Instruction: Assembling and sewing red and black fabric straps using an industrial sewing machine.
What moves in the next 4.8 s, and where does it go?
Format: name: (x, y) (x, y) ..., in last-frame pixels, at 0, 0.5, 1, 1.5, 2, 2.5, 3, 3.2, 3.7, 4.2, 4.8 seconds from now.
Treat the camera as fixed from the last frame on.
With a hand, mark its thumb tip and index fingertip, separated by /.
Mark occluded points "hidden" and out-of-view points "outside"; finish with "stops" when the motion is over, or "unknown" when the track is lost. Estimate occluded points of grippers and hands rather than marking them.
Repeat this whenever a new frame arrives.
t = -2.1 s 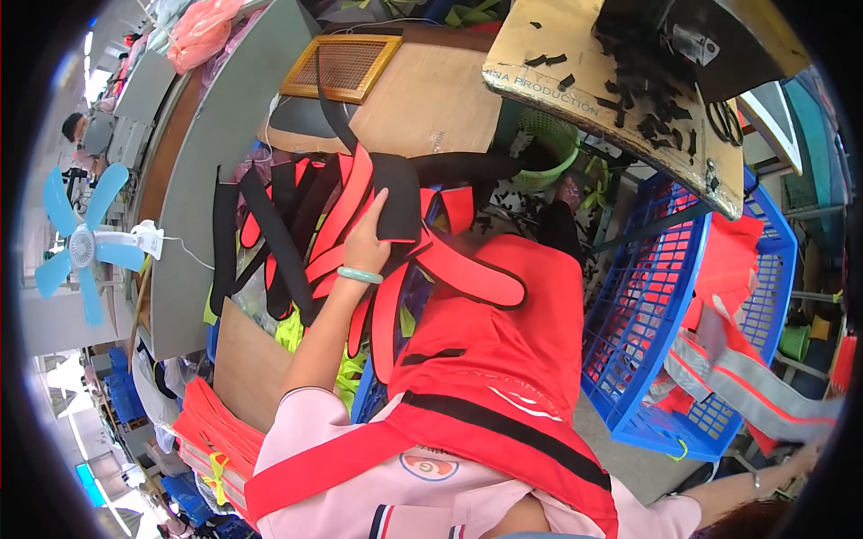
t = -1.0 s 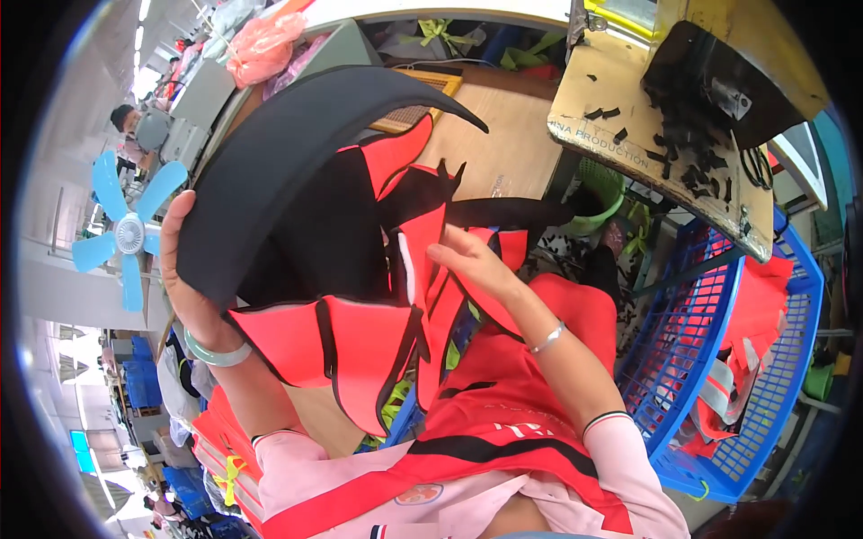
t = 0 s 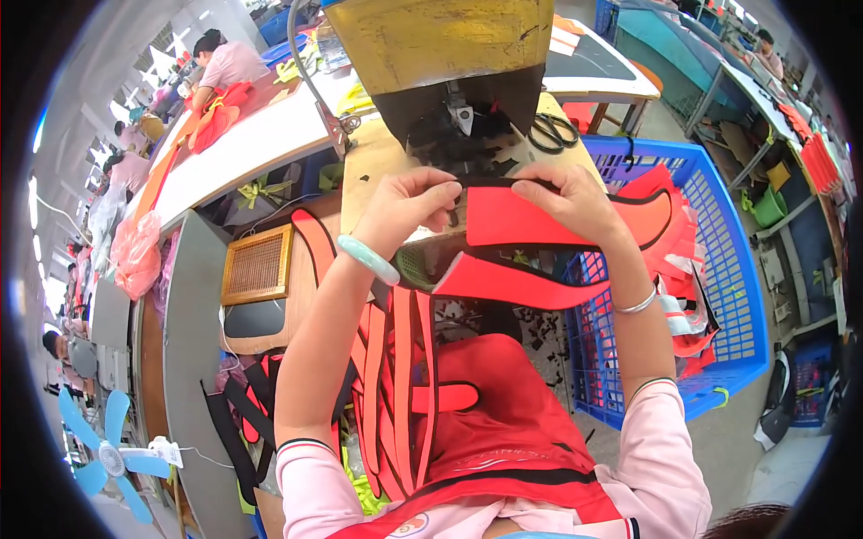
chain of linked red and black straps: (398, 377) (407, 349) (413, 340) (418, 344) (400, 390) (389, 367) (411, 407) (400, 375) (409, 350) (402, 355) (453, 344)
red and black padded strap: (566, 220) (561, 194) (557, 181) (555, 180) (552, 256) (542, 338) (573, 271) (566, 246) (546, 190) (535, 175) (620, 251)
red and black padded strap: (519, 286) (518, 245) (519, 232) (522, 234) (520, 307) (544, 392) (500, 411) (485, 400) (467, 363) (460, 371) (409, 390)
left hand: (455, 187)/(459, 188) (456, 152)/(453, 158) (454, 140)/(452, 146) (417, 128)/(429, 140) (468, 291)/(479, 281) (492, 331)/(482, 305) (450, 288)/(456, 259) (452, 241)/(451, 235) (451, 165)/(445, 166) (443, 149)/(442, 151) (399, 207)/(394, 209)
right hand: (520, 190)/(517, 185) (515, 155)/(516, 158) (513, 143)/(514, 146) (518, 143)/(518, 146) (571, 212)/(559, 212) (498, 303)/(508, 315) (513, 260)/(525, 252) (515, 220)/(524, 217) (502, 153)/(511, 160) (495, 137)/(506, 149) (590, 216)/(605, 226)

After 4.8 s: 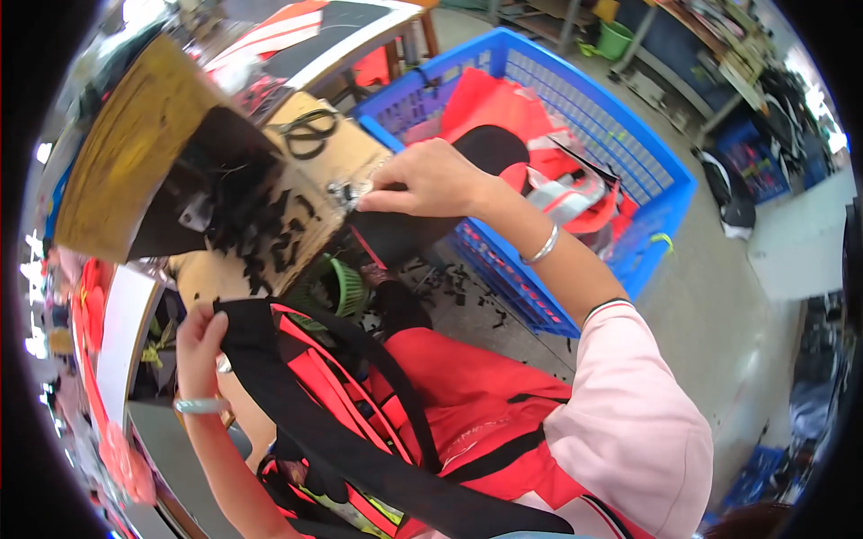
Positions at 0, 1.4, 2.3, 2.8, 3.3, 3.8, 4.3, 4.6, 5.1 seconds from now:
chain of linked red and black straps: (344, 391) (327, 388) (333, 383) (329, 379) (332, 371) (329, 366) (343, 367) (333, 390) (334, 390)
red and black padded strap: (438, 202) (611, 227) stops
red and black padded strap: (337, 451) (445, 459) (466, 441) (472, 411) (463, 409) (461, 405) (484, 387) (483, 334) (490, 321)
bunch of red and grey reflective vest pieces: (566, 195) (566, 195) (566, 195) (555, 200) (547, 112) (488, 102) (499, 129) stops
left hand: (220, 315)/(220, 319) (375, 405)/(378, 391) (375, 403)/(377, 387) (378, 397)/(377, 381) (380, 394)/(380, 378) (385, 390)/(385, 374) (394, 380)/(393, 368) (381, 386)/(377, 379) (382, 350)/(369, 336)
right hand: (365, 205)/(396, 196) (497, 377)/(504, 385) (588, 218)/(590, 218) (570, 230)/(569, 237) (551, 104)/(557, 99) (487, 147)/(497, 149) (551, 206)/(554, 204) (468, 170)/(475, 167) (565, 183)/(560, 176)

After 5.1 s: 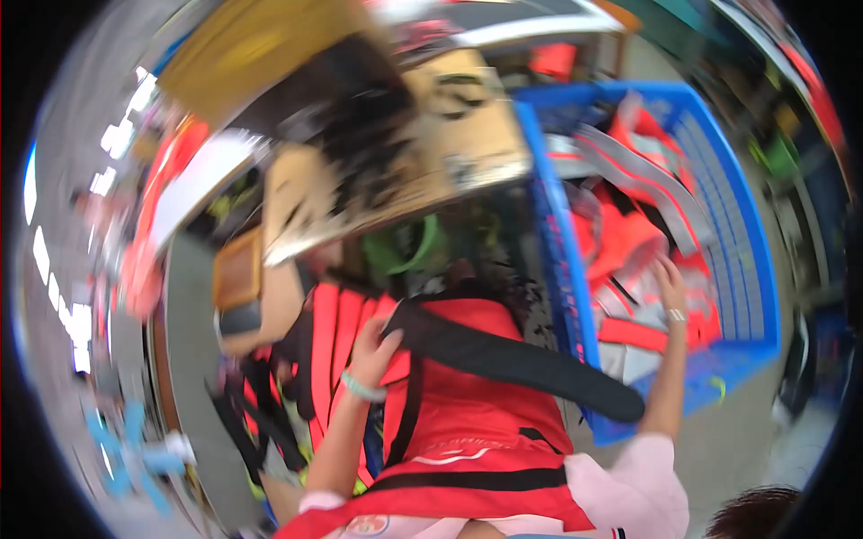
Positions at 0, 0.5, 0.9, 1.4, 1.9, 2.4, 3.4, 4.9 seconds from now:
chain of linked red and black straps: (337, 344) (303, 402) (292, 410) (283, 415) (300, 402) (288, 436) (300, 335) (329, 361)
red and black padded strap: (512, 361) (480, 294) (567, 293) (551, 232) (575, 248) (524, 266) (474, 178) (655, 251)
red and black padded strap: hidden hidden hidden hidden hidden (189, 426) (277, 222) (609, 374)
left hand: (400, 333)/(396, 313) (397, 361)/(394, 334) (406, 398)/(413, 390) (399, 367)/(393, 369) (394, 380)/(395, 355) (275, 383)/(265, 373) (276, 177)/(290, 181) (409, 360)/(402, 336)
right hand: (656, 264)/(655, 254) (413, 387)/(390, 344) (468, 390)/(442, 371) (442, 300)/(407, 275) (426, 339)/(394, 334) (388, 352)/(372, 331) (339, 152)/(350, 147) (565, 389)/(515, 388)

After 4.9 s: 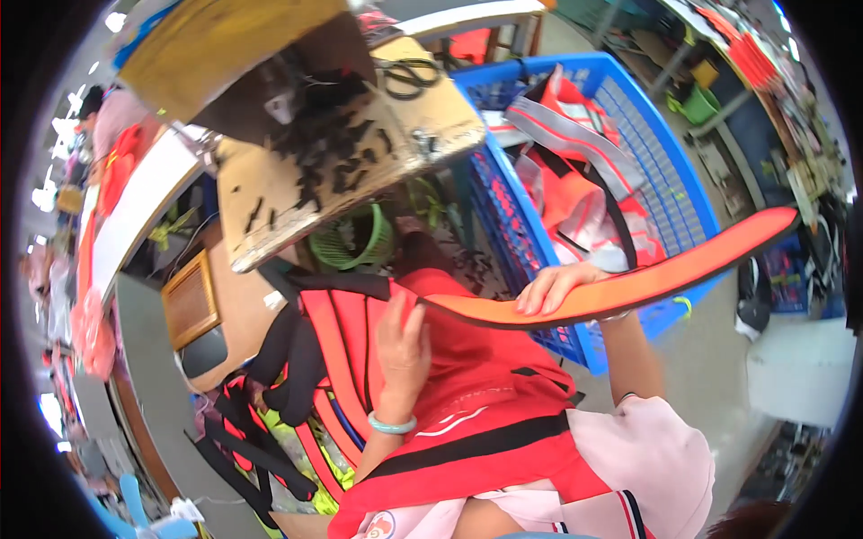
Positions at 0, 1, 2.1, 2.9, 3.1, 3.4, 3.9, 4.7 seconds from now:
chain of linked red and black straps: (344, 344) (351, 323) (337, 348) (302, 382) (345, 401) (347, 328) (350, 297) (348, 298)
red and black padded strap: (620, 290) (502, 346) (500, 305) (504, 392) (445, 290) (421, 172) (403, 147) (494, 158)
red and black padded strap: hidden hidden hidden (242, 450) (201, 376) (243, 275) (278, 218) (273, 239)
left hand: (422, 328)/(417, 301) (401, 382)/(409, 366) (411, 325)/(424, 309) (402, 412)/(408, 392) (335, 310)/(336, 284) (309, 201)/(308, 195) (304, 172)/(303, 179) (299, 190)/(301, 189)
right hand: (597, 299)/(553, 311) (604, 186)/(594, 188) (514, 253)/(505, 238) (457, 385)/(457, 363) (402, 270)/(395, 247) (360, 159)/(365, 149) (345, 138)/(356, 136) (455, 134)/(462, 131)

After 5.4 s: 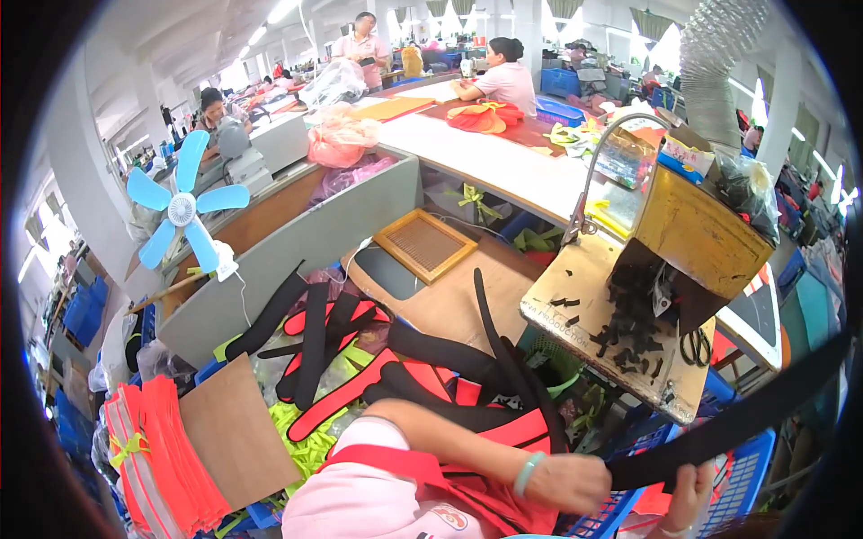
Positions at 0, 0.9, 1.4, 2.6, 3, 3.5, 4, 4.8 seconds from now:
chain of linked red and black straps: (472, 404) (446, 407) (545, 427) (540, 405) (544, 409) (542, 407) (475, 383) (463, 407)
red and black padded strap: (735, 424) (574, 513) (647, 426) (664, 370) (671, 389) (670, 359) hidden hidden
red and black padded strap: hidden hidden (519, 308) (583, 318) (578, 331) (584, 313) (537, 334) (640, 480)
left hand: (575, 512)/(594, 506) (530, 493)/(523, 478) (609, 388)/(607, 372) (626, 310)/(620, 310) (617, 327)/(608, 326) (620, 301)/(612, 301) (585, 494)/(586, 488) (552, 463)/(562, 457)
right hand: (683, 467)/(684, 456) (546, 483)/(546, 484) (641, 397)/(643, 401) (659, 321)/(661, 334) (650, 338)/(654, 348) (680, 319)/(681, 333) (626, 447)/(623, 440) (631, 490)/(628, 489)

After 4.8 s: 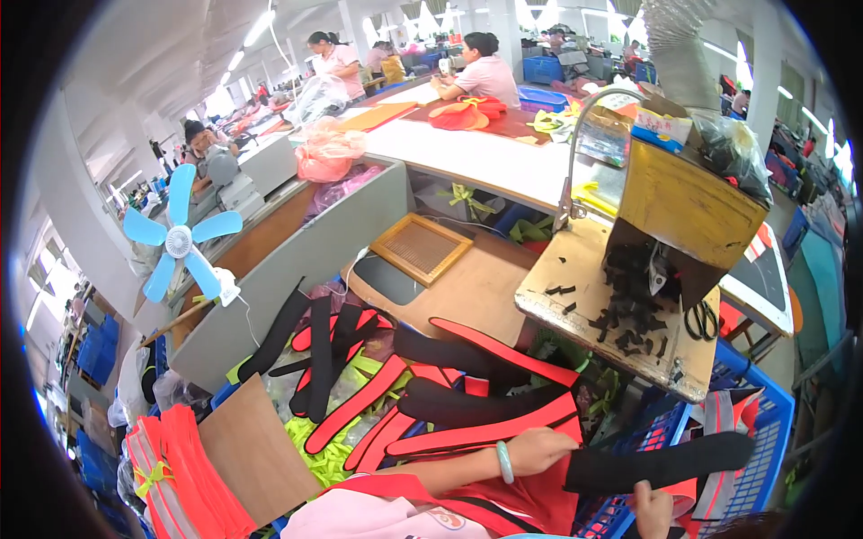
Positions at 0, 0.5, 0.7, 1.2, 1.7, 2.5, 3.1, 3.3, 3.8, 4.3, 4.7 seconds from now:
chain of linked red and black straps: (472, 404) (476, 396) (499, 431) (565, 401) (562, 396) (559, 387) (502, 405) (498, 399) (462, 381) (450, 381) (465, 400)
red and black padded strap: (658, 465) (606, 470) (620, 443) (667, 369) (667, 352) (673, 345) hidden hidden hidden hidden hidden
red and black padded strap: hidden hidden (483, 359) (558, 319) (579, 305) (579, 305) (517, 324) (629, 323) (678, 456) (596, 452) (629, 475)
left hand: (566, 453)/(576, 447) (558, 431)/(566, 421) (581, 411)/(588, 400) (622, 320)/(618, 318) (625, 298)/(618, 300) (620, 292)/(616, 292) (593, 492)/(598, 488) (587, 511)/(600, 508) (578, 442)/(588, 433) (577, 412)/(582, 408) (574, 458)/(566, 452)
right hand: (649, 476)/(647, 474) (580, 436)/(586, 433) (612, 420)/(620, 416) (656, 331)/(660, 332) (655, 307)/(656, 315) (672, 303)/(673, 309) (609, 456)/(611, 431) (609, 447)/(612, 443) (665, 480)/(667, 479) (574, 480)/(625, 423) (641, 452)/(648, 441)

